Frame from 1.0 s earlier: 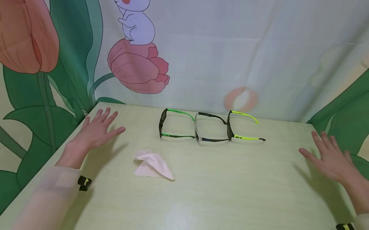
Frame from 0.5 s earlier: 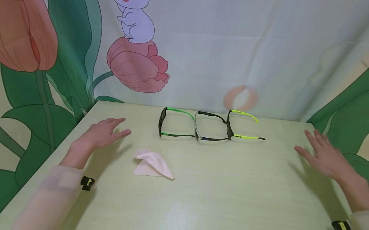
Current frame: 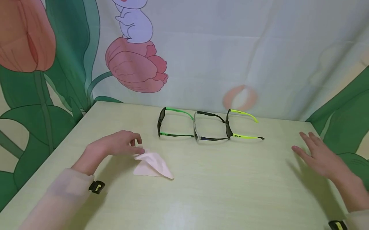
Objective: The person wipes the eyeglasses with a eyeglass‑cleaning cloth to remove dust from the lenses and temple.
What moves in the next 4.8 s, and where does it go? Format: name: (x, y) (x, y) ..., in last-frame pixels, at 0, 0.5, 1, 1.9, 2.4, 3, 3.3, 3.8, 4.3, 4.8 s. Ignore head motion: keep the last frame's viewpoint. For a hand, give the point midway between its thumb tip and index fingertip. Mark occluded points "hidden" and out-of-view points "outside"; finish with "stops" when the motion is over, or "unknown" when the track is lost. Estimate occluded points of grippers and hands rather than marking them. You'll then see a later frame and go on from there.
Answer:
pale pink cleaning cloth: (152, 165) (155, 166) (154, 164) (162, 156) (165, 155) (167, 156) (170, 155) (172, 155) (175, 151) (180, 147)
black sunglasses with neon yellow temples: (234, 125) (234, 125) (234, 125) (234, 125) (234, 125) (233, 125) (235, 126) (237, 127) (237, 122) (236, 117)
left hand: (143, 145) (152, 154) (152, 151) (161, 144) (165, 142) (167, 142) (169, 141) (170, 141) (172, 138) (174, 135)
right hand: (281, 136) (276, 138) (270, 139) (247, 144) (236, 138) (232, 136) (234, 141) (237, 138) (240, 133) (240, 131)

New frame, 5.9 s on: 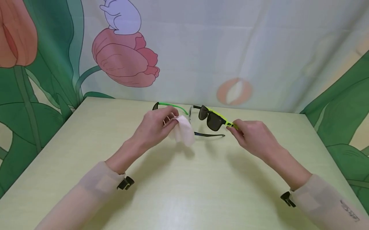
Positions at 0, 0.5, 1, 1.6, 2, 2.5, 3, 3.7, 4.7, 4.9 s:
pale pink cleaning cloth: (183, 130) (192, 133) (197, 135) (197, 137) (198, 129) (200, 123) (201, 122) (205, 124) (200, 123) (200, 123)
black sunglasses with neon yellow temples: (212, 118) (205, 125) (205, 127) (204, 130) (205, 128) (204, 129) (204, 129) (201, 128) (204, 129) (204, 129)
left hand: (175, 119) (183, 121) (190, 124) (194, 124) (201, 127) (203, 128) (202, 130) (206, 133) (201, 129) (201, 130)
right hand: (225, 131) (222, 134) (222, 135) (220, 136) (218, 135) (212, 134) (215, 133) stops

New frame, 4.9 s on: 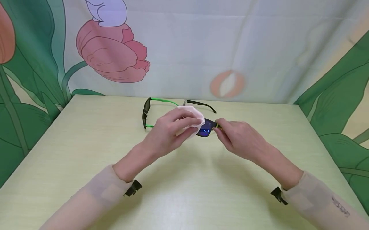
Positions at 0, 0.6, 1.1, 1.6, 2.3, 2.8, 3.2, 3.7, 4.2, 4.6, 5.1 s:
pale pink cleaning cloth: (193, 118) (199, 121) (196, 120) (193, 120) (198, 122) (192, 119) (186, 117) (182, 116) (177, 117) (183, 116) (180, 115)
left hand: (194, 125) (200, 129) (196, 128) (193, 127) (197, 129) (191, 125) (184, 119) (180, 118) stops
right hand: (208, 128) (208, 128) (208, 128) (209, 128) (207, 129) (209, 129) (213, 129) stops

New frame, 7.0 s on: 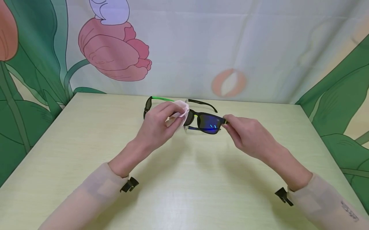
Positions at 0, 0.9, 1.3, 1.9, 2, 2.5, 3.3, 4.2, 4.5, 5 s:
pale pink cleaning cloth: (180, 112) (180, 114) (185, 113) (188, 122) (188, 124) (188, 131) (186, 127) (192, 130) (194, 132) (193, 129)
black sunglasses with neon yellow temples: (197, 120) (198, 122) (196, 123) (196, 128) (196, 129) (194, 133) (192, 128) (196, 130) stops
left hand: (180, 116) (179, 118) (182, 117) (188, 121) (189, 122) (187, 129) (184, 126) (187, 128) (188, 131) (190, 128)
right hand: (216, 126) (217, 127) (216, 127) (213, 132) (212, 132) (211, 134) (217, 127) (211, 130) stops

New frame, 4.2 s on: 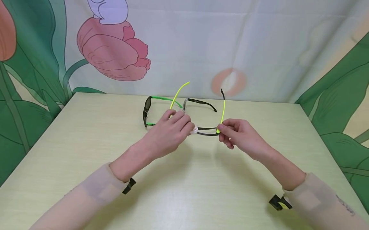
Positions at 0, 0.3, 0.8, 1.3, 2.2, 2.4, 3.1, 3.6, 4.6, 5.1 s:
pale pink cleaning cloth: (191, 130) (193, 132) (192, 128) (198, 132) (199, 125) (201, 124) (198, 124) (199, 121) (199, 119) (203, 119)
black sunglasses with neon yellow temples: (195, 129) (196, 130) (197, 129) (193, 130) (189, 128) (189, 127) (190, 127) (188, 125) stops
left hand: (186, 127) (187, 130) (190, 127) (194, 130) (196, 129) (198, 129) (192, 125) (193, 124) (194, 123) (198, 124)
right hand: (211, 130) (211, 129) (213, 128) (211, 131) (206, 130) (205, 130) (207, 129) (205, 125) stops

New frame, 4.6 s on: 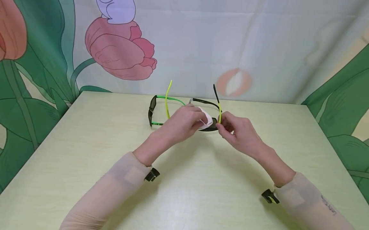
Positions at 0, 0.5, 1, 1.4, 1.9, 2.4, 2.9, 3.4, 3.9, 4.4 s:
pale pink cleaning cloth: (204, 119) (208, 119) (206, 119) (207, 119) (209, 120) (201, 115) (195, 120) (186, 119) (190, 122) (185, 122)
black sunglasses with neon yellow temples: (194, 123) (194, 123) (195, 123) (194, 123) (196, 123) (201, 124) (201, 125) (201, 126) (201, 125) (201, 129)
left hand: (199, 123) (204, 124) (200, 123) (202, 124) (203, 123) (195, 116) (189, 122) (182, 122) (190, 123) (181, 129)

